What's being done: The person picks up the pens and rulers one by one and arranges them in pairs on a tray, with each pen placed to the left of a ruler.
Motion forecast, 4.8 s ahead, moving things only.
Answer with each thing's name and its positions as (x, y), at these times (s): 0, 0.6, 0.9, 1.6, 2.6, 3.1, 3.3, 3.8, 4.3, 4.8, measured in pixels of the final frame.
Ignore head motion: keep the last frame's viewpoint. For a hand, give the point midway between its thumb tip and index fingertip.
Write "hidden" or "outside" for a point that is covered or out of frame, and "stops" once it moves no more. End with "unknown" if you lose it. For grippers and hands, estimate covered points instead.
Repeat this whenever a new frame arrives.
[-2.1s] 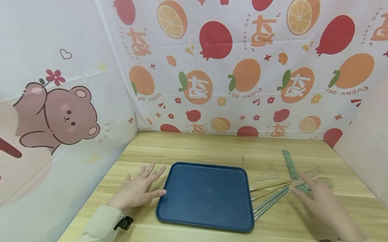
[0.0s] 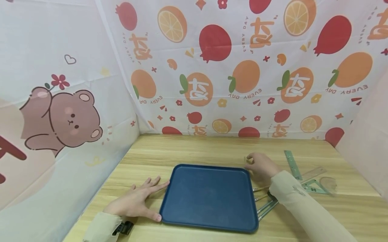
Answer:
right hand: (236, 164) (237, 166) (237, 166) (239, 165) (238, 166) (242, 160) (244, 157) (244, 152) (241, 151) (235, 154)

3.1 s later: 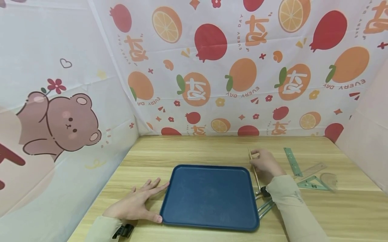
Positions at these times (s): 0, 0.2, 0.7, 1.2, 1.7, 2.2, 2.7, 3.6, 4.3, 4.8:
yellow wooden paintbrush pen: (255, 171) (256, 169) (255, 165) (251, 163) (246, 166) (237, 173) (229, 176) (211, 181) (194, 190) (187, 192)
right hand: (241, 159) (243, 156) (243, 151) (240, 150) (234, 153) (225, 158) (216, 161) (199, 167) (182, 175) (175, 178)

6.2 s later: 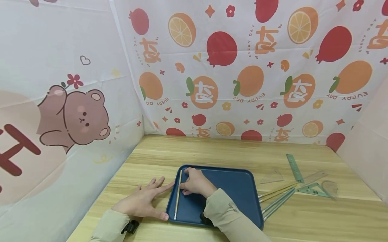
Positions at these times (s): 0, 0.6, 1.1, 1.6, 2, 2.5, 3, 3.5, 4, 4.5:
right hand: (170, 180) (172, 180) (184, 175) (203, 172) (220, 172) (233, 172) (248, 167) (262, 163) (275, 164) (282, 165)

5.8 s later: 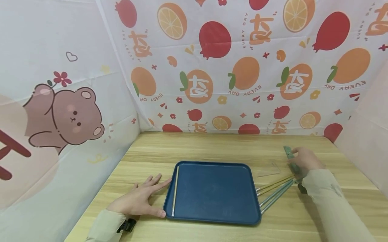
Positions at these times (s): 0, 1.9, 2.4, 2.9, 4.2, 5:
green translucent straight ruler: (292, 161) hidden (290, 162) (291, 162) (289, 163) (278, 155)

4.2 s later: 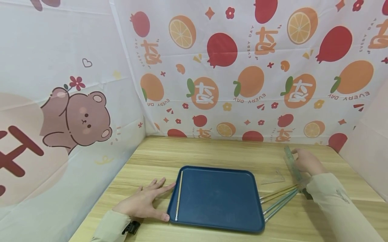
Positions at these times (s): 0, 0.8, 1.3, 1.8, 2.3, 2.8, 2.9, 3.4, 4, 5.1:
green translucent straight ruler: (293, 168) (284, 161) (275, 160) (266, 160) (256, 161) (247, 164) (247, 164) (241, 168) (233, 171) (211, 181)
right hand: (287, 159) (276, 155) (267, 154) (257, 154) (246, 155) (238, 158) (237, 159) (231, 161) (222, 165) (201, 175)

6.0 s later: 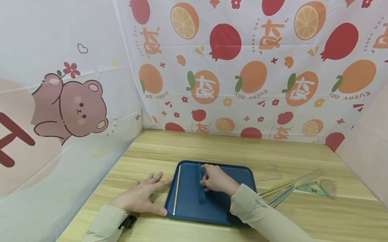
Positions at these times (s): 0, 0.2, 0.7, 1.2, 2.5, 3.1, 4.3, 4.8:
green translucent straight ruler: (201, 183) (198, 184) (192, 187) (188, 189) (183, 192) stops
right hand: (190, 175) (188, 176) (183, 178) (179, 179) (173, 184) (172, 186) (186, 189) (196, 187)

